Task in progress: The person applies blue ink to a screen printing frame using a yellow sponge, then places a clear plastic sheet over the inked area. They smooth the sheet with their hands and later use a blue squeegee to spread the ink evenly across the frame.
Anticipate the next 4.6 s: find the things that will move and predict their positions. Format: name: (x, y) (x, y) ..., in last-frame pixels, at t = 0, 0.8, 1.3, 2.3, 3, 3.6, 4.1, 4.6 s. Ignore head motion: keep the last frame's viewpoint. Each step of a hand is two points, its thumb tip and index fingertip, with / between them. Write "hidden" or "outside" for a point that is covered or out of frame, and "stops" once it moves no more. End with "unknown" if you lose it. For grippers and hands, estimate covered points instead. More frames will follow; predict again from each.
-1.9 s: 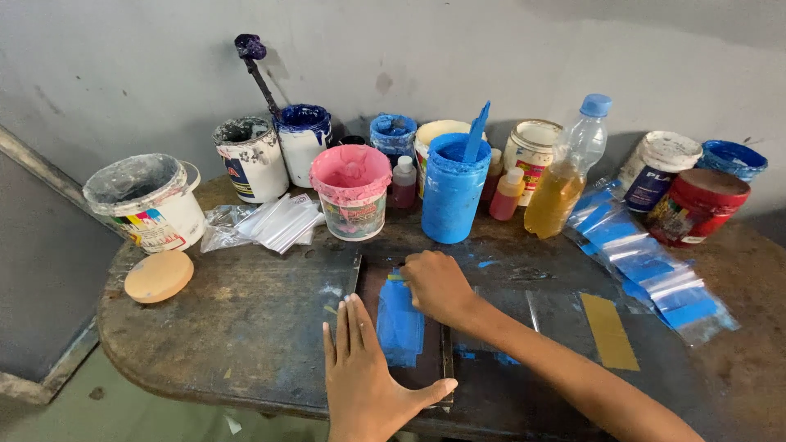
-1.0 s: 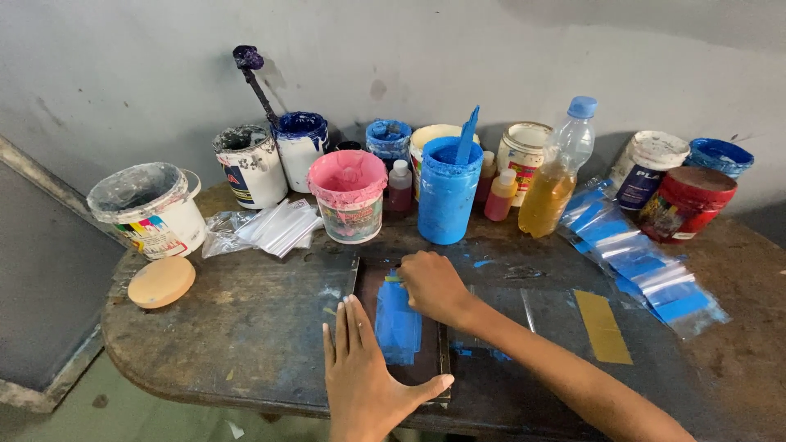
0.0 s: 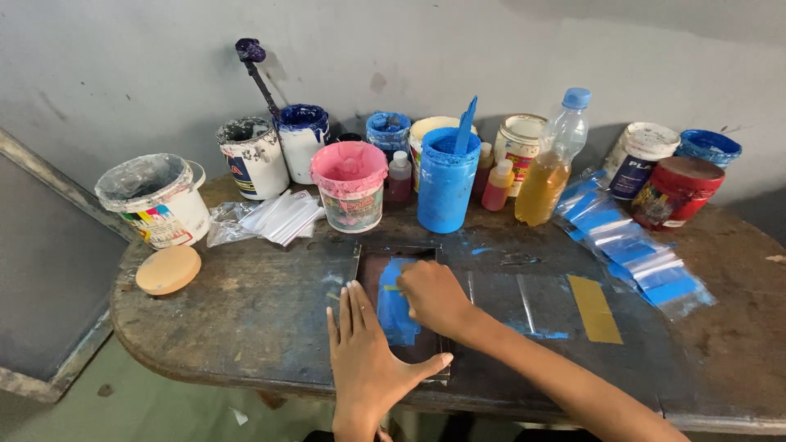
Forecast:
small yellow squeegee: (397, 289) (398, 313) (397, 319) (406, 291) (400, 258) stops
right hand: (422, 296)/(425, 300) (426, 316)/(428, 329) (432, 325)/(429, 335) (401, 291)/(413, 299) (405, 259)/(405, 252) stops

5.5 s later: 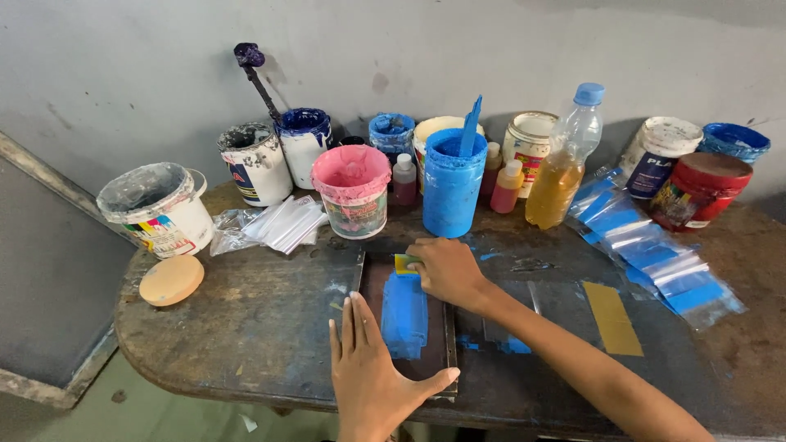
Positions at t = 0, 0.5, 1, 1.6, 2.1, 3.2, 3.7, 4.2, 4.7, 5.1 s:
small yellow squeegee: (408, 264) (406, 263) (404, 270) (403, 288) (402, 326) (416, 269) (408, 237) (411, 257) (407, 261) (408, 263)
right hand: (415, 263)/(415, 264) (414, 265)/(414, 265) (421, 276)/(415, 278) (428, 294)/(420, 299) (423, 326)/(421, 339) (414, 270)/(411, 270) (408, 237)/(409, 232) (412, 259)/(416, 253) (408, 264)/(411, 257) (409, 264)/(408, 248)

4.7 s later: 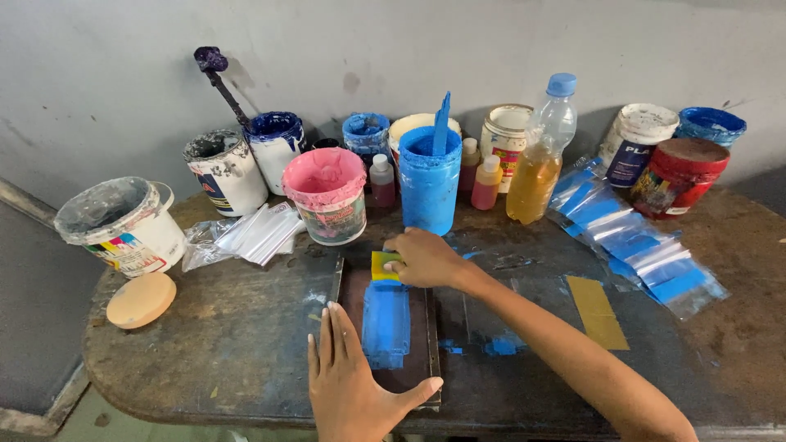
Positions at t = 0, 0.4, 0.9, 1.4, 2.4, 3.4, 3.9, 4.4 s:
right hand: (387, 270)/(391, 262) (388, 270)/(387, 252) (386, 272)/(385, 251) (387, 273)/(390, 250) (387, 269)/(391, 245) (391, 252)/(392, 228) (456, 269)/(485, 286) (462, 291)/(505, 305)

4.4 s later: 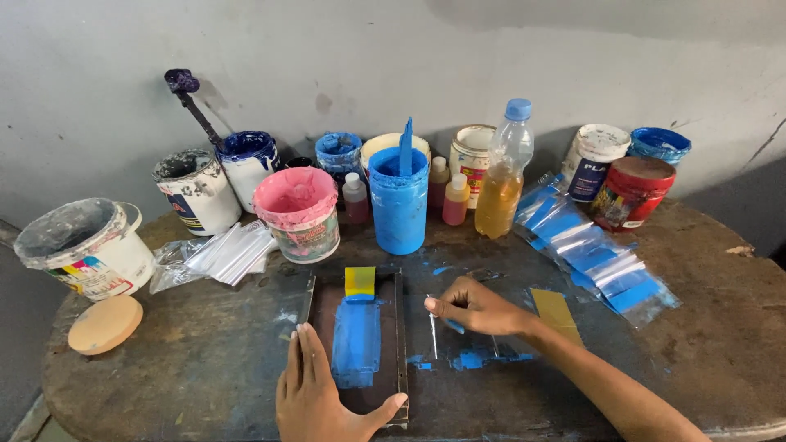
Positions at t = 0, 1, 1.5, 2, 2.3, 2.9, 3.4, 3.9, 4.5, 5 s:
left hand: (405, 390)/(304, 325) (390, 414)/(302, 327) (365, 421)/(303, 408) (365, 418)/(300, 415) (365, 417)/(298, 414) (363, 412)/(299, 412) stops
right hand: (426, 306)/(467, 319) (415, 329)/(459, 335) (414, 334)/(457, 337) (417, 320)/(460, 329) stops

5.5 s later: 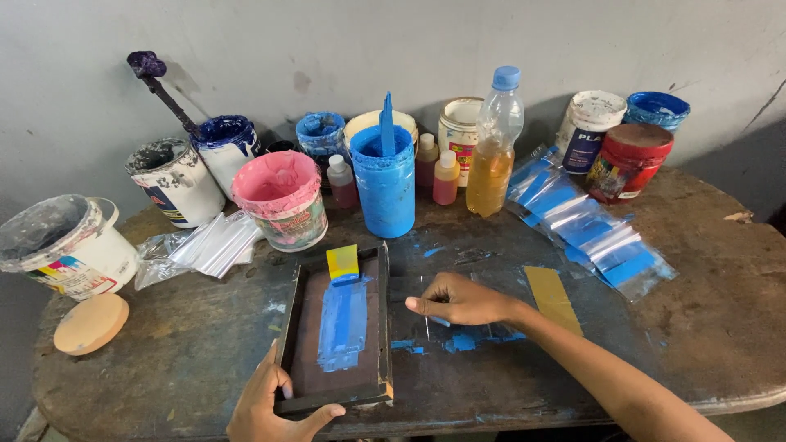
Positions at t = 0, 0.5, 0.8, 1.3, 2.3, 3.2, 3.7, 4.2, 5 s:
wooden screen printing frame: (338, 325) (335, 324) (334, 323) (314, 325) (390, 324) (396, 323) stops
left hand: (345, 401)/(288, 408) (337, 400)/(289, 401) (334, 401)/(279, 339) (308, 403)/(262, 414) (408, 403)/(340, 403) (417, 398)/(348, 344) (416, 402)/(342, 338) (416, 403)/(341, 337) (419, 400)/(340, 331)
right hand: (408, 304)/(451, 310) (408, 306)/(452, 314) (408, 306)/(452, 311) (408, 303)/(452, 308) (438, 240)/(459, 207) (430, 247)/(430, 229) (429, 250)/(428, 243) (427, 251)/(425, 245) (414, 261)/(414, 239)

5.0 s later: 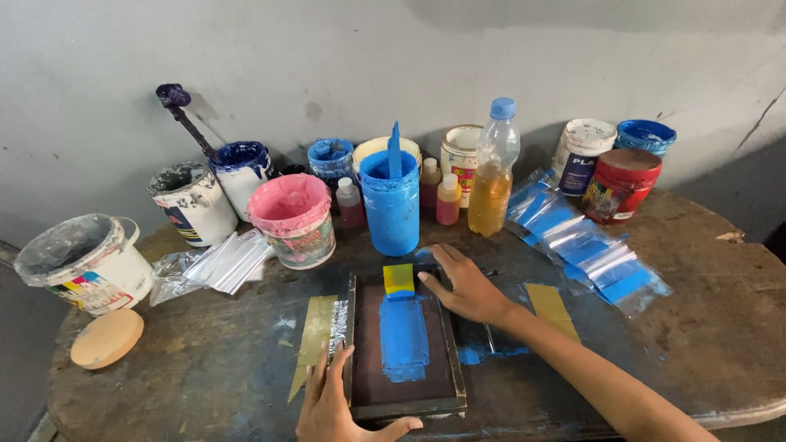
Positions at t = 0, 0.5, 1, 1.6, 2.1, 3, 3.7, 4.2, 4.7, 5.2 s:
left hand: (426, 410)/(349, 344) (362, 339)/(355, 322) (381, 263)/(377, 259) (370, 274)/(375, 267) (367, 278)/(375, 269) (367, 279)/(375, 270) (370, 277)/(379, 268) (369, 280)/(377, 271) (369, 281)/(377, 268) (412, 379)/(345, 317)
right hand: (420, 275)/(420, 255) (408, 290)/(399, 260) (408, 283)/(400, 258) (411, 289)/(407, 280) (412, 292)/(410, 284) (413, 290)/(410, 284) (414, 292)/(410, 285) (414, 293)/(415, 288) (413, 289)/(414, 285) (409, 295)/(407, 280)

